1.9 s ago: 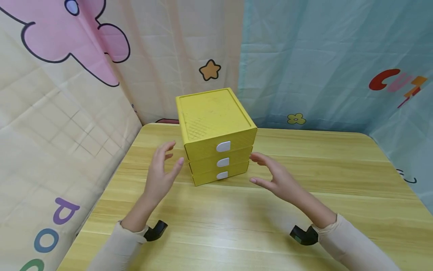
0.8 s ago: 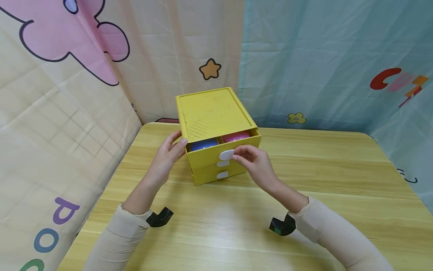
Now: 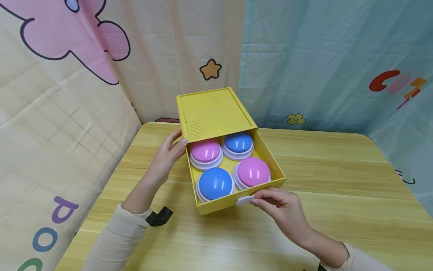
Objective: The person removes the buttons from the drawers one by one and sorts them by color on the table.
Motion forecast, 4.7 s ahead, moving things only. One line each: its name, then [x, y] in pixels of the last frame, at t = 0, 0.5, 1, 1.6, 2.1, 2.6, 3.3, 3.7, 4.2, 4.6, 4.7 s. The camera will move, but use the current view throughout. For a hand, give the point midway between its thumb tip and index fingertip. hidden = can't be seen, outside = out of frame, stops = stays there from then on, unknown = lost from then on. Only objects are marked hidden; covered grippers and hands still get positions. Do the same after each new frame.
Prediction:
pink button with white base: [252, 174] [252, 174] [252, 174] [252, 174] [252, 185] [277, 148] [300, 165] [298, 171] [288, 170] stops
right hand: [253, 203] [257, 218] [272, 212] [254, 186] [251, 190] [286, 151] [301, 164] [300, 170] [301, 160] [284, 155] [279, 156]

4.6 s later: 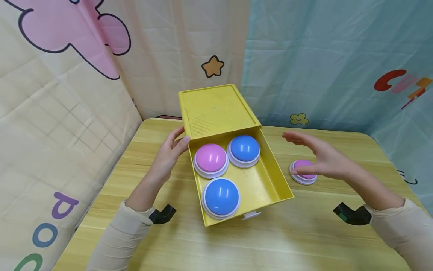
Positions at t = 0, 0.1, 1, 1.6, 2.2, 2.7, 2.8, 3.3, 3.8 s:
blue button with white base: [221, 198] [221, 198] [221, 198] [220, 200] [244, 166] [308, 155] [313, 160] [315, 190] [312, 208]
right hand: [287, 154] [283, 155] [216, 195] [216, 201] [244, 167] [310, 156] [315, 160] [317, 189] [313, 206]

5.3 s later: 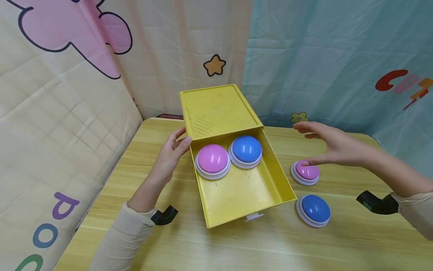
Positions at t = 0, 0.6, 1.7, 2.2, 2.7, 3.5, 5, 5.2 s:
blue button with white base: [246, 151] [246, 151] [248, 155] [275, 141] [338, 151] [356, 206] [353, 219] [353, 219]
right hand: [298, 146] [253, 152] [246, 153] [276, 140] [342, 151] [358, 204] [328, 166] [310, 159]

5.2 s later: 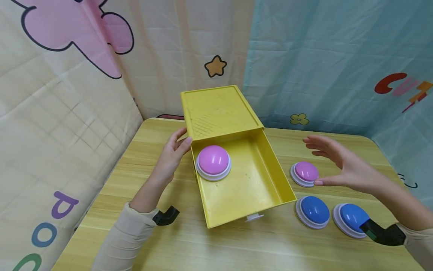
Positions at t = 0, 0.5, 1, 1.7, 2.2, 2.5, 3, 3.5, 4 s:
pink button with white base: [214, 162] [214, 162] [214, 162] [213, 163] [217, 163] [236, 150] [296, 133] [335, 151] [339, 174]
right hand: [310, 160] [255, 151] [222, 157] [208, 162] [215, 161] [236, 148] [299, 130] [340, 148] [342, 171]

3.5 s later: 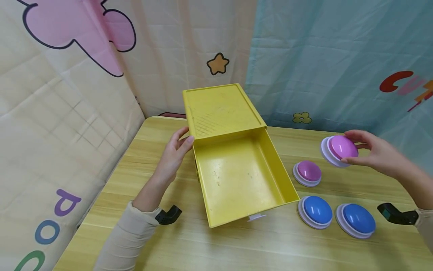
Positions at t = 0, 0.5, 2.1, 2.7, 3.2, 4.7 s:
pink button with white base: [340, 151] [343, 174] [343, 180] stops
right hand: [344, 148] [346, 171] [309, 190] [273, 227] [260, 222] unknown

